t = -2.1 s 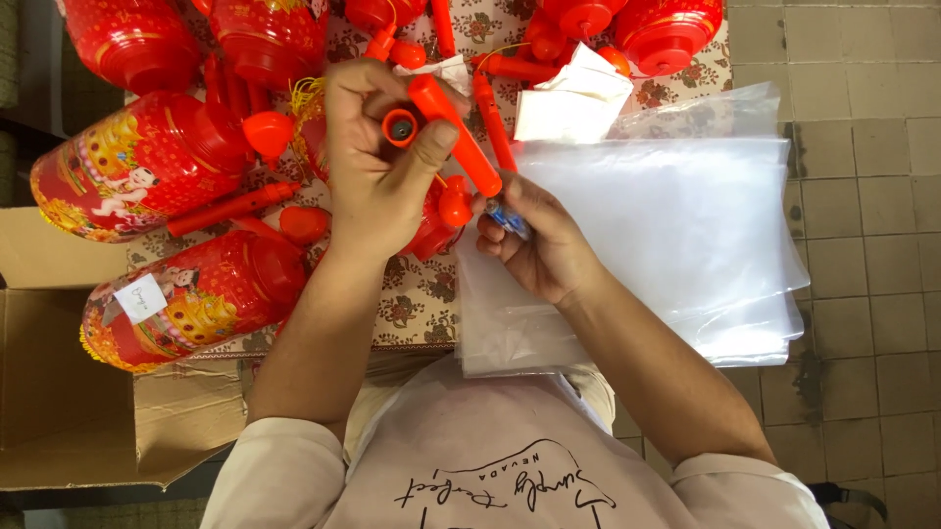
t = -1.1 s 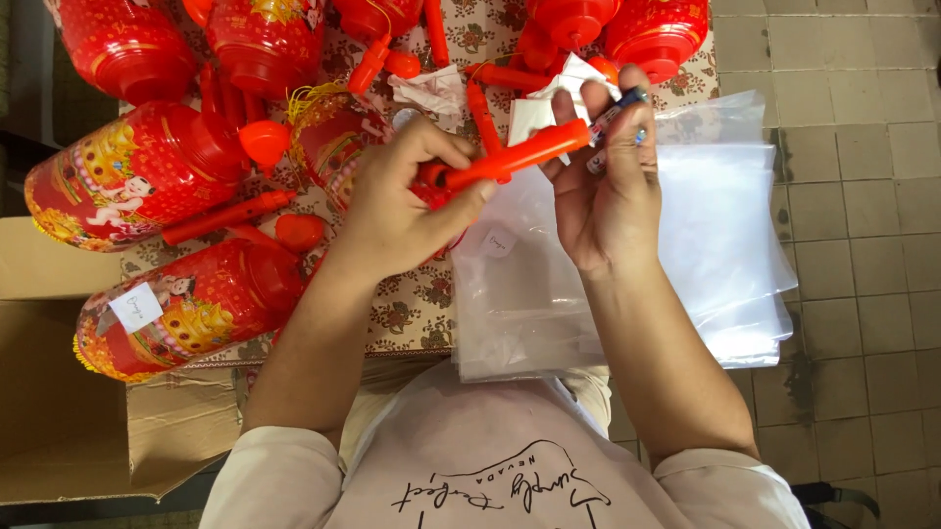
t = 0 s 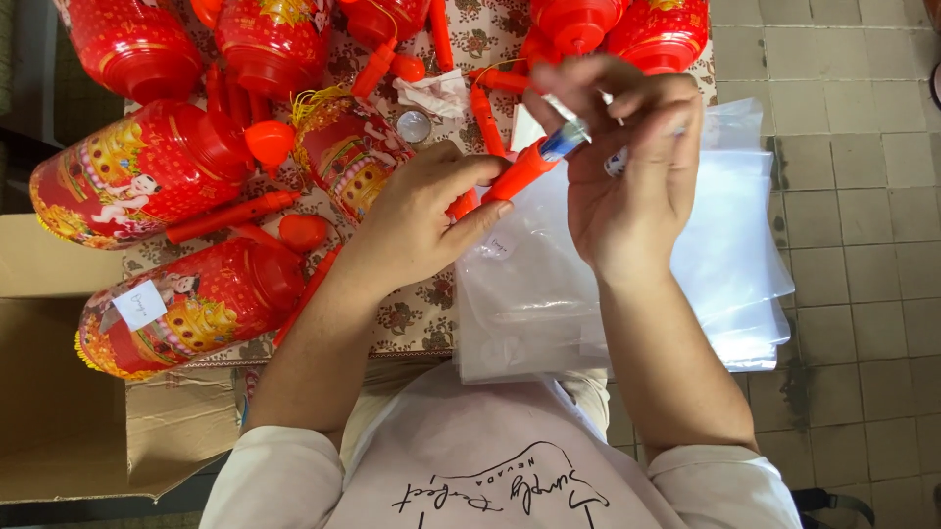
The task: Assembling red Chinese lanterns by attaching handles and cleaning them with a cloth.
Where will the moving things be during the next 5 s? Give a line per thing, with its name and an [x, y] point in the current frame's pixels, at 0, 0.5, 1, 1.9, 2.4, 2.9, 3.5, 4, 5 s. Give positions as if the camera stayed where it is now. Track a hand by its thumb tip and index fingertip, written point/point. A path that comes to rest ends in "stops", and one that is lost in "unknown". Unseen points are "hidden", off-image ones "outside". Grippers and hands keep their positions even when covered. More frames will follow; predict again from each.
red handle tube: [518, 173] [525, 184] [544, 158] [533, 209] [525, 207] [524, 204] [532, 200] [536, 196] [517, 213]
red handle cap with wire: [462, 204] [465, 213] [453, 197] [486, 200] [485, 196] [482, 199] [475, 193] [475, 192] [488, 205]
left hand: [506, 207]/[501, 181] [508, 218]/[510, 188] [494, 210]/[502, 140] [484, 214]/[488, 184] [493, 204]/[500, 178] [490, 212]/[495, 181] [481, 199]/[485, 178] [481, 206]/[481, 184] [484, 203]/[488, 202]
right hand: [674, 116]/[623, 121] [617, 130]/[562, 137] [556, 172]/[534, 144] [505, 220]/[518, 195] [509, 203]/[513, 192] [505, 200]/[514, 206] [510, 223]/[537, 184] [516, 236]/[536, 172] [522, 201]/[550, 243]

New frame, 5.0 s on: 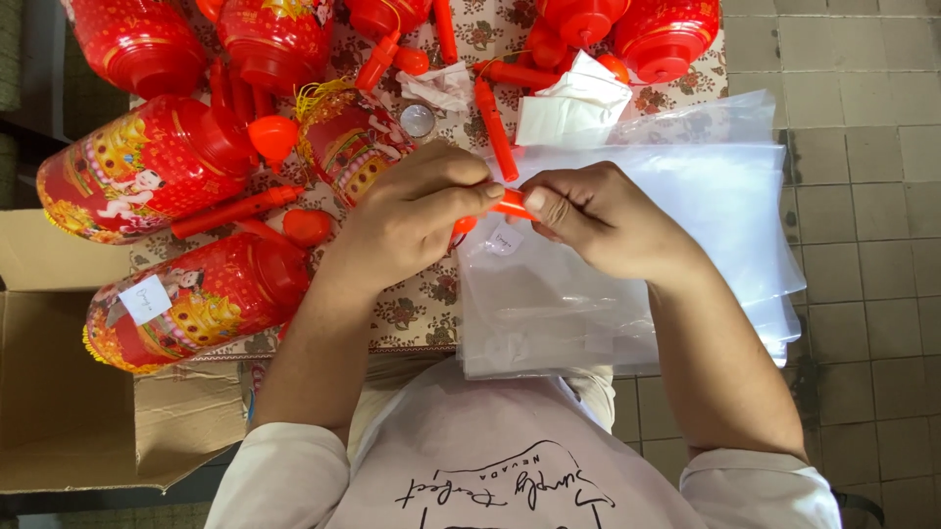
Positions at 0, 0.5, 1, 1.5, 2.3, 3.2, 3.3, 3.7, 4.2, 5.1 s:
red printed lantern: [356, 147] [356, 147] [391, 159] [412, 144] [458, 171] [259, 219] [328, 233] [469, 283] [393, 257] [394, 254]
red handle tube: [522, 206] [538, 192] [545, 209] [551, 257] [490, 366] [547, 211] [540, 225] [566, 156] [528, 246] [526, 245]
red handle cap with wire: [493, 197] [516, 173] [527, 187] [526, 217] [461, 392] [552, 154] [556, 147] [577, 122] [527, 196] [524, 199]
left hand: [488, 195]/[493, 194] [411, 106]/[411, 77] [420, 157]/[332, 103] [419, 179]/[279, 151] [422, 150]/[451, 139] [283, 266]/[295, 185] [327, 265]/[350, 184] [370, 268]/[445, 234] [399, 316]/[379, 203] [393, 308]/[372, 206]
right hand: [527, 193]/[555, 236] [546, 208]/[525, 195] [553, 216]/[551, 222] [557, 247]/[536, 243] [490, 386]/[469, 385] [570, 193]/[527, 190] [570, 185]/[526, 175] [575, 169]/[551, 161] [548, 222]/[502, 227] [547, 222]/[500, 236]

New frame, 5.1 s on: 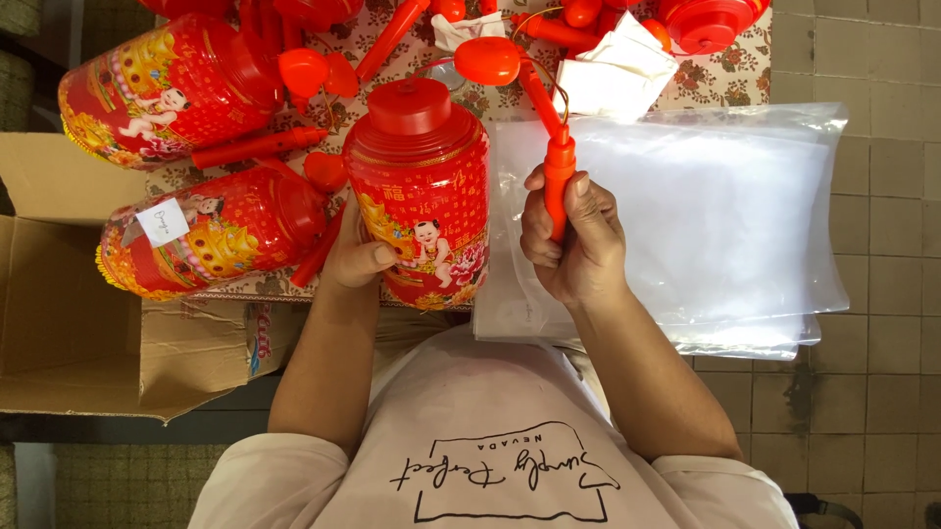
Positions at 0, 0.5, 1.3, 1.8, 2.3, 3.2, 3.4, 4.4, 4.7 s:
red printed lantern: [419, 198] [432, 185] [442, 182] [467, 234] [471, 243] [491, 175] [488, 161] [472, 165] [472, 165]
red handle tube: [557, 198] [519, 182] [519, 203] [575, 255] [573, 268] [564, 132] [552, 125] [521, 70] [529, 72]
red handle cap with wire: [560, 150] [510, 133] [516, 125] [597, 248] [593, 264] [566, 99] [551, 88] outside outside
left hand: [411, 258]/[397, 152] [359, 173]/[400, 194] [403, 176]/[435, 160] [420, 165]/[445, 115] [452, 217]/[469, 121] [453, 208]/[439, 101] [443, 165]/[453, 85] outside outside
right hand: [583, 174]/[530, 188] [505, 207]/[522, 150] [534, 202]/[527, 144] [565, 277]/[588, 219] [584, 265]/[541, 207] [566, 161]/[541, 126] [556, 148]/[531, 129] [530, 29]/[500, 59] [531, 41]/[506, 44]

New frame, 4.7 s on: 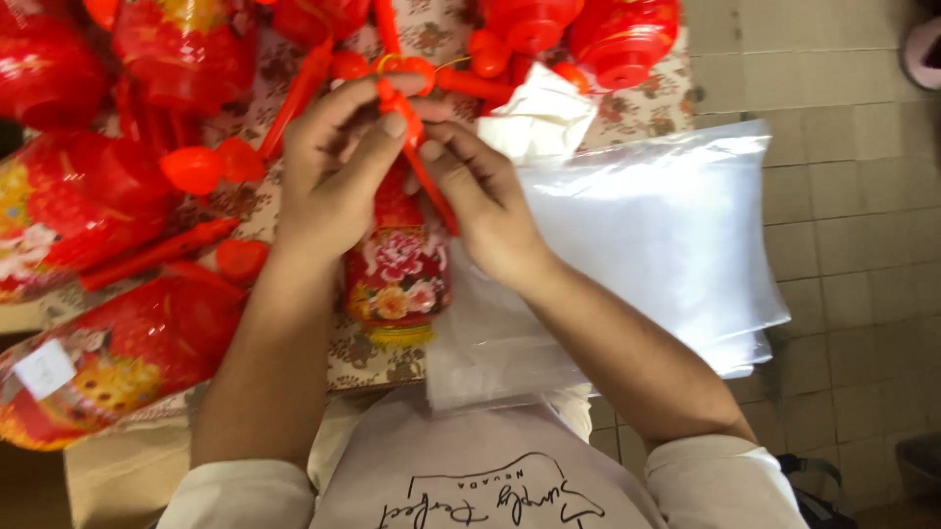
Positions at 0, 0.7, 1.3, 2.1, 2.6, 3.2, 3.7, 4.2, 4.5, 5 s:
red handle tube: [431, 184] [427, 200] [417, 186] [412, 173] [412, 142] [401, 188] [404, 206] [408, 209] [397, 196] [402, 175]
red handle cap with wire: [397, 109] [395, 122] [389, 117] [378, 114] [382, 85] [367, 117] [376, 154] [379, 156] [376, 160] [373, 147]
left hand: [406, 120]/[424, 83] [392, 138]/[420, 108] [388, 131]/[415, 102] [398, 114]/[412, 87] [391, 84]/[411, 52] [360, 129]/[398, 105] [365, 175]/[402, 138] [375, 178]/[413, 148] [377, 178]/[413, 153] [391, 154]/[409, 125]
right hand: [428, 149]/[404, 151] [429, 158]/[402, 176] [423, 147]/[399, 178] [415, 136]/[396, 173] [417, 97]/[396, 140] [402, 140]/[395, 193] [405, 180]/[400, 205] [415, 177]/[403, 203] [409, 179]/[393, 206] [402, 172]/[391, 166]

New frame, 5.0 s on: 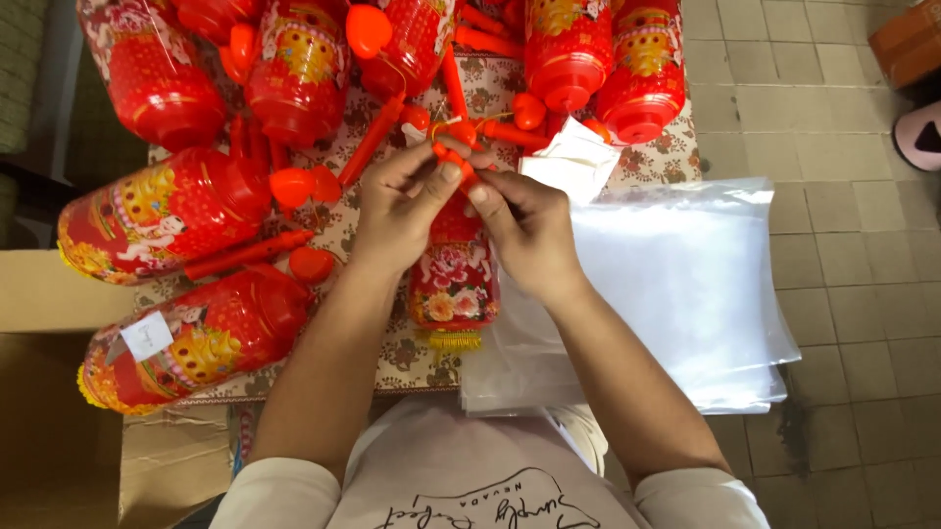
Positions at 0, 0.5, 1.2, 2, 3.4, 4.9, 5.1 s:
red handle tube: [472, 184] [487, 213] [446, 183] [476, 219] [471, 199] [517, 220] [515, 222]
red handle cap with wire: [453, 162] [451, 167] [416, 159] [442, 163] [448, 163] [501, 184] [487, 184]
left hand: [470, 164]/[482, 146] [456, 171]/[475, 148] [435, 154]/[449, 136] [451, 162]/[467, 134] [463, 170]/[480, 139] [505, 194]/[523, 176] [491, 196]/[504, 177]
right hand: [473, 181]/[461, 180] [477, 182]/[465, 220] [446, 187]/[427, 168] [484, 190]/[458, 210] [457, 199]/[454, 185] [523, 222]/[502, 225] [497, 228]/[505, 216]

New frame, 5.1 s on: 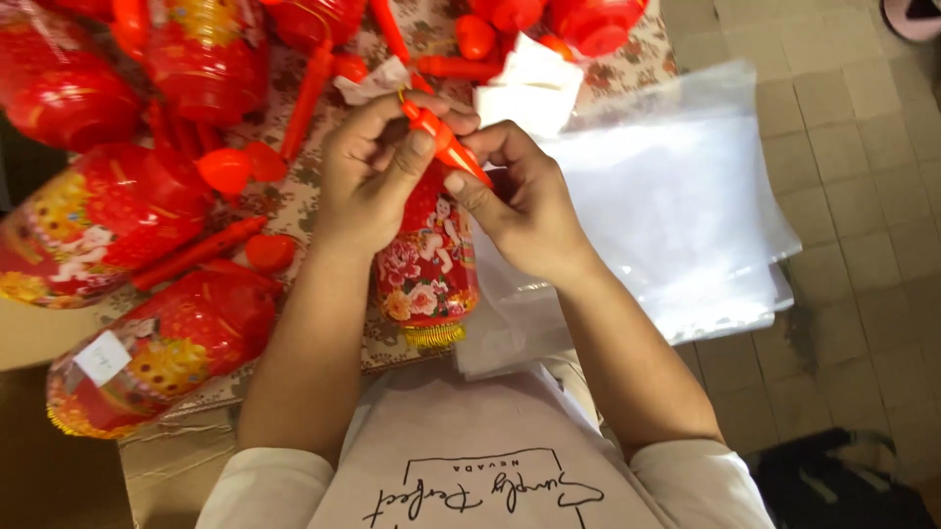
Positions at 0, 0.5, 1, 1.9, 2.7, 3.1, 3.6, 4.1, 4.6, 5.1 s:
red handle tube: [468, 166] [432, 164] [416, 158] [412, 150] [423, 151] [434, 129] [407, 81] [328, 80] [283, 96] [295, 127]
red handle cap with wire: [428, 126] [398, 125] [367, 104] [363, 98] [369, 96] [337, 82] [319, 82] hidden hidden hidden
blue and silver batteries: hidden hidden hidden hidden hidden [419, 110] [411, 115] [403, 120] [399, 118] [423, 119]
left hand: [430, 140]/[445, 114] [413, 139]/[414, 114] [363, 116]/[392, 88] [376, 117]/[398, 92] [383, 101]/[406, 70] [357, 89]/[379, 68] [316, 67]/[314, 104] [348, 90]/[352, 56] [290, 104]/[325, 46] [323, 152]/[319, 105]
right hand: [451, 177]/[458, 162] [449, 150]/[433, 165] [421, 115]/[414, 176] [403, 121]/[406, 150] [409, 114]/[391, 133] [416, 146]/[423, 127] [409, 84]/[411, 61] [396, 85]/[367, 79] [399, 99]/[368, 91] [452, 114]/[432, 101]

